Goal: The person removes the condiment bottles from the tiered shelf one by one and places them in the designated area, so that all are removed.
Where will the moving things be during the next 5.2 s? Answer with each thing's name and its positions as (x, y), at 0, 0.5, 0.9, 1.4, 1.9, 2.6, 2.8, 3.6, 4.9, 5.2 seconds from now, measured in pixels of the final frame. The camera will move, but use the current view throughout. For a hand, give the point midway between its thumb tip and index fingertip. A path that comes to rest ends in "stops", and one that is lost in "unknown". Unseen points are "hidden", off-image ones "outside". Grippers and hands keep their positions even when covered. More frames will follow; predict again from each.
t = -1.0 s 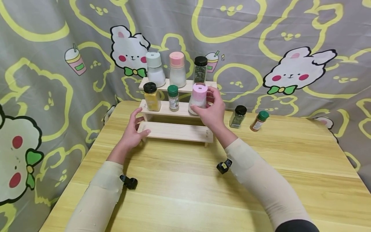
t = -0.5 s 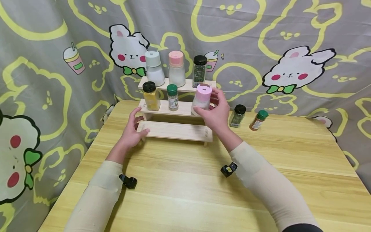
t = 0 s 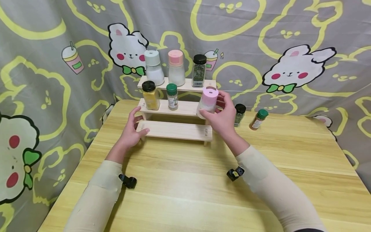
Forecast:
glass shaker with lilac-pink lid: (208, 102) (214, 106) (220, 109) (227, 112) (234, 117) (244, 121) (247, 121) (258, 125) (280, 127) (282, 126)
right hand: (208, 100) (215, 104) (221, 107) (229, 111) (236, 115) (246, 120) (248, 120) (259, 125) (283, 124) (285, 124)

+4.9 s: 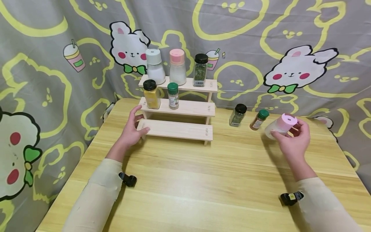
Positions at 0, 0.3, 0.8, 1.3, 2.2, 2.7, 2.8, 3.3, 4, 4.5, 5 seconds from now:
right hand: (284, 124) (286, 125) (289, 123) (287, 123) (286, 123) (286, 122) (287, 122) (289, 125) (289, 132) (285, 135) (279, 136)

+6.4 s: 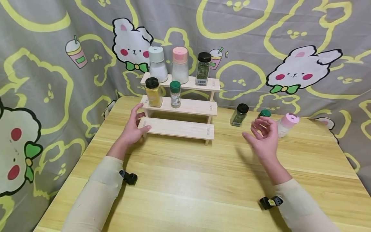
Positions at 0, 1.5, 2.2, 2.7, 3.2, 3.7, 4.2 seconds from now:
right hand: (253, 126) (223, 109) (209, 103) (200, 99) (190, 97) (183, 95) (177, 92)

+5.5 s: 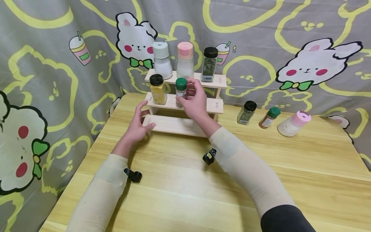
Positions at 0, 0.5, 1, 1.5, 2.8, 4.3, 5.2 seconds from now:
green-capped jar of pale seasoning: (181, 91) (185, 93) (190, 97) (197, 101) (221, 114) (244, 123) (248, 128)
right hand: (181, 88) (184, 90) (190, 94) (198, 99) (222, 112) (246, 123) (250, 127)

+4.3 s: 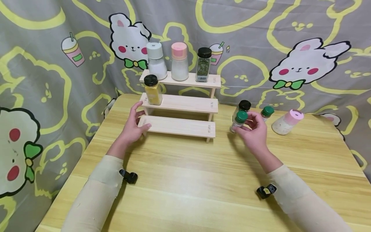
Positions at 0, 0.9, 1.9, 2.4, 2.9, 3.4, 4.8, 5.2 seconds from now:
green-capped jar of pale seasoning: (239, 122) (243, 127) stops
right hand: (240, 122) (245, 126) (244, 129) (244, 128) (247, 127) (250, 124) (226, 105) (213, 100)

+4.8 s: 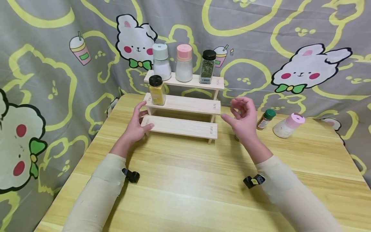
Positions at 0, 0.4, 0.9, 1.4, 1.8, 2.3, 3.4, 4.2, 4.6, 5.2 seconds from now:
right hand: (229, 106) (217, 101) (201, 97) (187, 94) (176, 91) (163, 88) (156, 87) (155, 87) (156, 87) (160, 90)

